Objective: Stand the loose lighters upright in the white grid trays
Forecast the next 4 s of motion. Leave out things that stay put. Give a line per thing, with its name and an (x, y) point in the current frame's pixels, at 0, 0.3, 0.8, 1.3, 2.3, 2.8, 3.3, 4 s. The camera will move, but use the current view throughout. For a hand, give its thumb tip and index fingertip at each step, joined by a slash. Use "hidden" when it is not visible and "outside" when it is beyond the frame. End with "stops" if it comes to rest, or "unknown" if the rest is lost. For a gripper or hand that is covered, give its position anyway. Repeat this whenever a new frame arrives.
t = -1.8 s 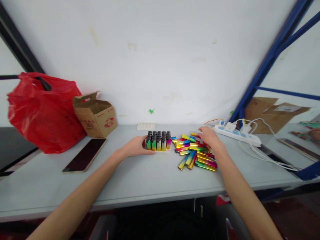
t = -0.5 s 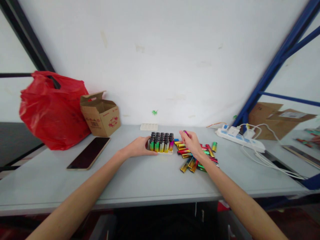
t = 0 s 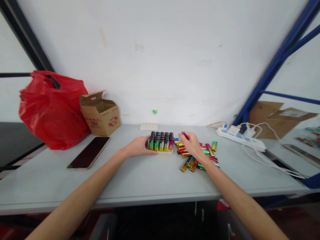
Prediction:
white grid tray full of lighters: (162, 143) (162, 143) (162, 143) (161, 143) (150, 139) (166, 134) (173, 128) (173, 127)
white grid tray: (149, 126) (149, 126) (149, 126) (149, 126) (149, 126) (149, 126) (149, 126) (154, 145)
pink and gold lighter: (186, 136) (185, 135) (173, 145) (171, 146) (159, 143) (175, 137) (181, 129) (181, 129)
blue and gold lighter: hidden hidden hidden hidden (174, 136) (197, 122) (197, 123) (188, 129)
left hand: (158, 154)/(154, 144) (158, 154)/(154, 143) (158, 153)/(155, 143) (157, 154)/(155, 143) (146, 150)/(142, 143) (163, 143)/(161, 135) (168, 136)/(161, 127) (148, 151)/(147, 149)
right hand: (178, 134)/(184, 141) (179, 132)/(182, 139) (173, 142)/(178, 147) (174, 140)/(180, 147) (173, 138)/(172, 136) (193, 123)/(194, 119) (195, 121)/(194, 120) (186, 125)/(184, 128)

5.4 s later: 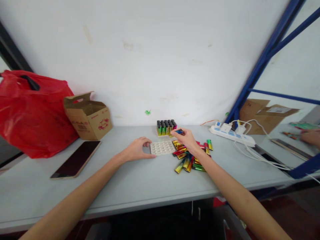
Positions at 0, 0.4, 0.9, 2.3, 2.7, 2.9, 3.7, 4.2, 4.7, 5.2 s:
blue and gold lighter: (178, 132) (178, 131) (176, 136) (154, 140) stops
green and gold lighter: hidden hidden hidden hidden hidden (189, 139) (176, 130) (173, 134) (172, 135) (160, 142)
right hand: (172, 131)/(175, 135) (174, 128)/(172, 132) (172, 132)/(177, 141) (155, 141)/(158, 140) (187, 137)/(188, 136) (188, 140)/(188, 139) (174, 125)/(173, 127) (167, 132)/(173, 140) (166, 133)/(170, 140) (158, 140)/(164, 144)

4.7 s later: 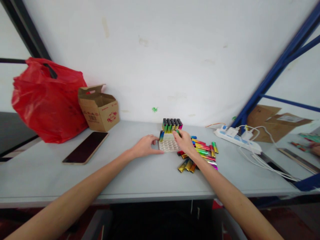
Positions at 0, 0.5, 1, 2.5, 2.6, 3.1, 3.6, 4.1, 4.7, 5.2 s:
green and gold lighter: (178, 133) (166, 139) (163, 137) stops
red and gold lighter: hidden hidden hidden (214, 151) (214, 151) (214, 145) (197, 127) (174, 132) (171, 135) (163, 140)
right hand: (172, 130)/(176, 138) (164, 136)/(169, 142) (161, 139)/(165, 140) (210, 147)/(215, 154) (211, 146)/(215, 153) (215, 139)/(215, 143) (195, 123)/(197, 125) (171, 124)/(174, 136) (169, 129)/(167, 133) (162, 138)/(164, 140)

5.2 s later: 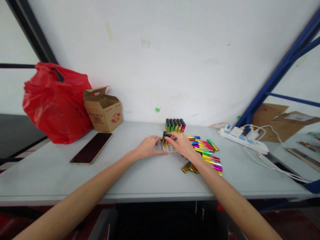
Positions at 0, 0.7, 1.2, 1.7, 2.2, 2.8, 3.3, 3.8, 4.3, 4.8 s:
red and gold lighter: hidden hidden (207, 142) (206, 133) (182, 122) (180, 134) (179, 133) (168, 142) (165, 144) (165, 143)
right hand: (165, 138)/(168, 140) (196, 134)/(195, 134) (209, 146)/(207, 146) (208, 133)/(206, 133) (181, 118)/(179, 123) (174, 132)/(178, 140) (175, 131)/(177, 138) (168, 138)/(172, 145) (165, 141)/(170, 144) (194, 143)/(193, 141)

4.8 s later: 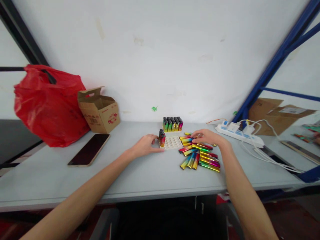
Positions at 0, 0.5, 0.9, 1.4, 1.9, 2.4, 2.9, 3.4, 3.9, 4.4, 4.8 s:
blue and gold lighter: (186, 138) (186, 133) (182, 133) (178, 133) (169, 136) (166, 142) (164, 143) (162, 143) (158, 143) (158, 143) (160, 147)
red and gold lighter: hidden hidden hidden hidden hidden hidden hidden (194, 136) (197, 128) (188, 123) (180, 127)
right hand: (191, 140)/(190, 139) (190, 134)/(189, 132) (180, 124)/(178, 126) (172, 131)/(178, 139) (166, 137)/(170, 142) (164, 143)/(167, 145) (178, 132)/(180, 136) (198, 134)/(196, 132) (195, 129)/(195, 128) (189, 115)/(187, 118) (173, 122)/(177, 131)

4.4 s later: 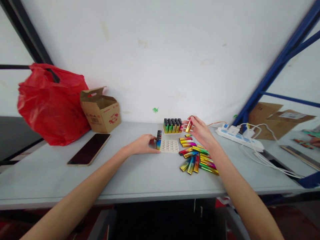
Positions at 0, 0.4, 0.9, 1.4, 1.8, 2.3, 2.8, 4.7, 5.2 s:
red and gold lighter: (189, 125) (181, 129) (180, 132) (180, 132) (172, 139) (167, 139) (164, 138) stops
right hand: (191, 117)/(188, 121) (175, 124)/(178, 133) (174, 129)/(179, 137) (174, 130)/(176, 137) (170, 134)/(175, 141) (166, 143)/(169, 143) (187, 147)/(184, 144) unknown

